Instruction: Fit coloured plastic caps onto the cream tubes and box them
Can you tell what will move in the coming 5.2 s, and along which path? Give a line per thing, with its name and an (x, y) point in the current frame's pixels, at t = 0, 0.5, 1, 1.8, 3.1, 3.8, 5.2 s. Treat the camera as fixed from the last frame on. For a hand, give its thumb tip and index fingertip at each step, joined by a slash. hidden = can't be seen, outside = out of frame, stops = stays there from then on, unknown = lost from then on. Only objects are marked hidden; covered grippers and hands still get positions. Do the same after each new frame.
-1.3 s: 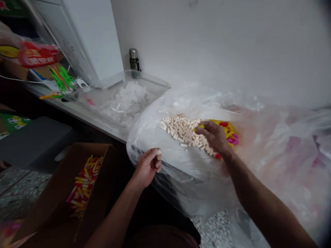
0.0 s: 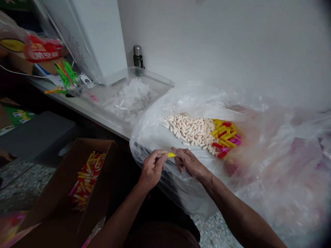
yellow plastic cap: (172, 155) (164, 156) (68, 174) hidden hidden hidden hidden
cream tube: hidden hidden hidden hidden (158, 150) (158, 151) (161, 157)
yellow plastic cap: hidden hidden hidden hidden hidden (210, 127) (169, 155)
left hand: (166, 155)/(168, 154) (161, 157)/(162, 155) (78, 165)/(84, 169) (154, 149)/(157, 149) (159, 148)/(159, 149) (158, 150)/(159, 152) (162, 153)/(164, 158)
right hand: (172, 148)/(180, 163) (168, 149)/(171, 164) (165, 124)/(168, 124) (177, 138)/(177, 135) (185, 131)/(182, 133) (205, 129)/(205, 130) (171, 157)/(171, 159)

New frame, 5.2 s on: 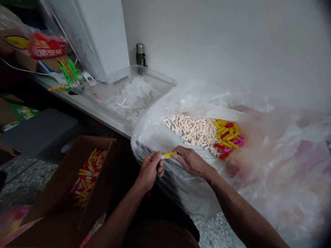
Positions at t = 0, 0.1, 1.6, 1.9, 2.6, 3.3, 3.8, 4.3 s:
cream tube: (163, 156) hidden (151, 159) (70, 164) hidden hidden hidden hidden
yellow plastic cap: (170, 154) (171, 155) (160, 156) (74, 167) hidden hidden hidden hidden
cream tube: hidden hidden hidden hidden (191, 142) (174, 148) (169, 151) (164, 151)
left hand: (163, 152)/(165, 157) (165, 154)/(166, 158) (153, 160)/(154, 156) (89, 163)/(96, 164) (151, 131)/(150, 130) (169, 139)/(168, 148) (168, 147)/(168, 152) (164, 151)/(165, 152)
right hand: (172, 156)/(173, 158) (173, 156)/(173, 159) (173, 153)/(173, 158) (187, 142)/(188, 144) (192, 144)/(191, 145) (174, 152)/(175, 152) (187, 146)/(184, 146) (228, 135)/(226, 135)

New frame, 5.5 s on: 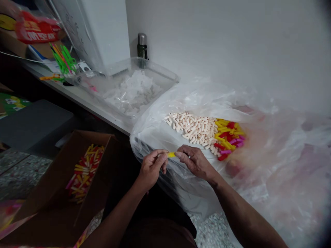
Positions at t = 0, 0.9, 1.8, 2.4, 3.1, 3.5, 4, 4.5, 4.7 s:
yellow plastic cap: (171, 155) (157, 151) hidden hidden hidden hidden hidden hidden hidden
cream tube: hidden hidden hidden hidden (162, 143) (160, 153) (156, 152) (160, 153) (161, 153)
yellow plastic cap: hidden hidden hidden hidden hidden hidden (219, 136) (200, 137) (182, 147)
left hand: (168, 154)/(170, 154) (149, 155)/(150, 150) (151, 143)/(151, 145) (150, 142)/(151, 151) (153, 145)/(154, 149) (159, 149)/(157, 155) (157, 147)/(158, 152) (161, 149)/(162, 154) (162, 150)/(162, 154)
right hand: (176, 154)/(177, 159) (167, 142)/(169, 151) (171, 122)/(173, 122) (170, 136)/(170, 134) (166, 145)/(164, 147) (163, 156)/(160, 156) (216, 137)/(214, 133) (197, 140)/(197, 145) (179, 149)/(177, 146)

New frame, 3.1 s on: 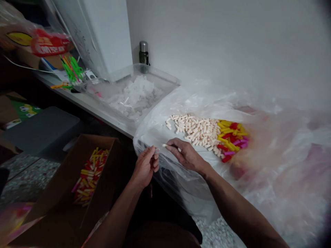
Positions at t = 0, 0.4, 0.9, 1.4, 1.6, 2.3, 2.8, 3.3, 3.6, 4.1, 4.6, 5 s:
cream tube: (165, 145) (163, 155) (159, 154) (163, 155) (164, 155) hidden hidden hidden (154, 160) hidden hidden hidden
yellow plastic cap: hidden hidden (222, 137) (203, 139) (185, 148) (173, 159) (173, 161) (171, 161) (160, 159) hidden hidden hidden
left hand: (157, 147)/(158, 151) (162, 151)/(161, 157) (160, 149)/(161, 155) (164, 151)/(165, 156) (165, 152)/(166, 156) (167, 157)/(166, 161) (167, 158)/(167, 164) (165, 160)/(167, 163) (157, 160)/(156, 157) (117, 150)/(120, 153) (159, 150)/(159, 155) (155, 150)/(158, 154)
right hand: (169, 147)/(167, 149) (166, 158)/(163, 158) (220, 139)/(217, 134) (199, 141)/(199, 146) (181, 151)/(180, 148) (171, 164)/(171, 163) (173, 166)/(173, 164) (170, 165)/(173, 166) (164, 154)/(166, 163) (159, 131)/(161, 132) (177, 145)/(175, 142) (183, 139)/(182, 140)

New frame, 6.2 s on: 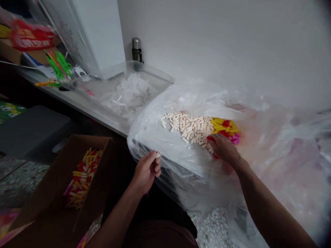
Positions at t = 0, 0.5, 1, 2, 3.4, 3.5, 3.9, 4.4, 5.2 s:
red plastic cap: (210, 138) (168, 159) (167, 163) (68, 166) hidden hidden hidden hidden hidden
cream tube: hidden hidden hidden hidden (159, 150) (159, 153) (159, 152) (156, 154) (156, 158)
left hand: (157, 151)/(159, 156) (162, 154)/(159, 163) (164, 167)/(167, 166) (72, 162)/(81, 164) (159, 148)/(160, 153) (159, 149)/(159, 155) (160, 151)/(159, 155) (157, 151)/(158, 155) (156, 153)/(155, 159)
right hand: (207, 140)/(207, 141) (168, 163)/(164, 158) (167, 167)/(171, 174) (155, 128)/(155, 124) (163, 148)/(161, 147) (162, 152)/(159, 152) (214, 138)/(216, 139) (215, 138)/(216, 140) (166, 159)/(164, 155)

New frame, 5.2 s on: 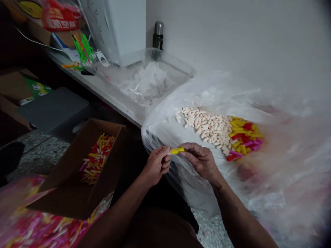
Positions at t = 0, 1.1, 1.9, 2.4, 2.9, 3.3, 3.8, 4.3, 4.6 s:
cream tube: (170, 152) hidden (122, 142) hidden hidden hidden hidden hidden hidden
yellow plastic cap: (177, 150) (178, 158) (128, 136) hidden hidden hidden hidden hidden hidden
yellow plastic cap: hidden hidden hidden hidden hidden hidden hidden (228, 129) (186, 140)
left hand: (172, 147)/(169, 153) (174, 158)/(175, 158) (120, 141)/(123, 143) (164, 141)/(159, 133) (156, 137)/(156, 142) (164, 140)/(163, 145) (165, 142)/(164, 145) (168, 143)/(167, 146) (171, 144)/(170, 148)
right hand: (181, 154)/(179, 149) (182, 153)/(183, 166) (176, 132)/(177, 134) (168, 138)/(168, 137) (186, 125)/(186, 125) (172, 141)/(171, 142) (231, 134)/(225, 129) (224, 130)/(224, 130) (190, 141)/(188, 135)

